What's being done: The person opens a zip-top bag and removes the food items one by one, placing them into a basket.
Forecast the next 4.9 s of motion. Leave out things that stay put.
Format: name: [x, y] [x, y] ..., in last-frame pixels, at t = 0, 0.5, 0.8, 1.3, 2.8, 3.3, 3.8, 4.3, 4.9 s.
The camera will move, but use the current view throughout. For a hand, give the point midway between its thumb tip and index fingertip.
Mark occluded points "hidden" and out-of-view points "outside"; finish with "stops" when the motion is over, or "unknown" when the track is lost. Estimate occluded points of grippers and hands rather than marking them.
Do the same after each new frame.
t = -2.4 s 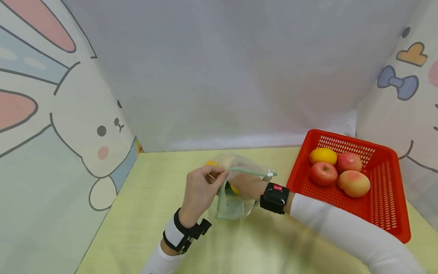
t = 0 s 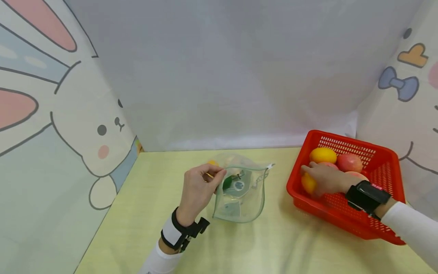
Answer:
dark green lime: [228, 183] [228, 183] [228, 183] [228, 183] hidden [248, 190] [301, 182] [327, 164] [314, 158]
right hand: [308, 184] [304, 178] [285, 170] [242, 192] unknown

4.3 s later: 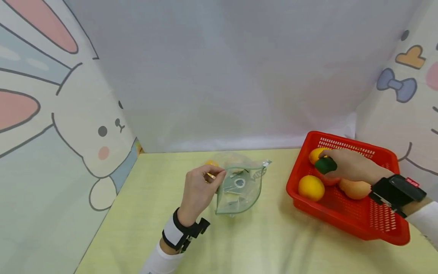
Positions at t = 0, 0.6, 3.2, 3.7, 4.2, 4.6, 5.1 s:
dark green lime: [326, 164] [314, 159] stops
cream-colored oblong food item: hidden hidden hidden hidden [231, 185] [266, 174] [323, 174]
right hand: [322, 173] [310, 162] unknown

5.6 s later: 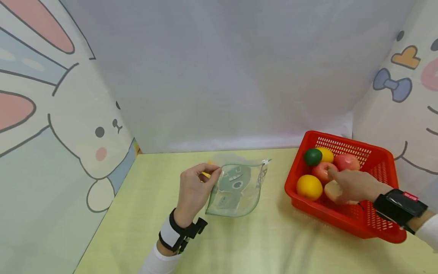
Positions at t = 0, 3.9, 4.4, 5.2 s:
clear zip-top bag with green rim: [234, 186] [224, 175] [228, 175] [229, 177]
long yellow fruit: [207, 172] [214, 179] [247, 193] [337, 194]
right hand: [331, 188] [226, 181] [243, 193] [328, 188]

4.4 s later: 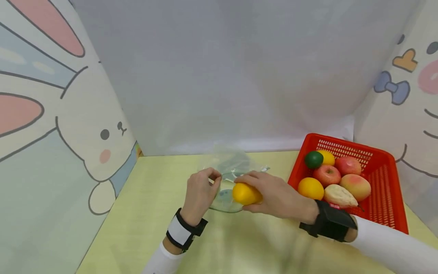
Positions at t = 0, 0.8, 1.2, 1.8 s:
long yellow fruit: [247, 194] [338, 196] [344, 208] [339, 211]
right hand: [244, 194] [328, 190] [337, 201] unknown

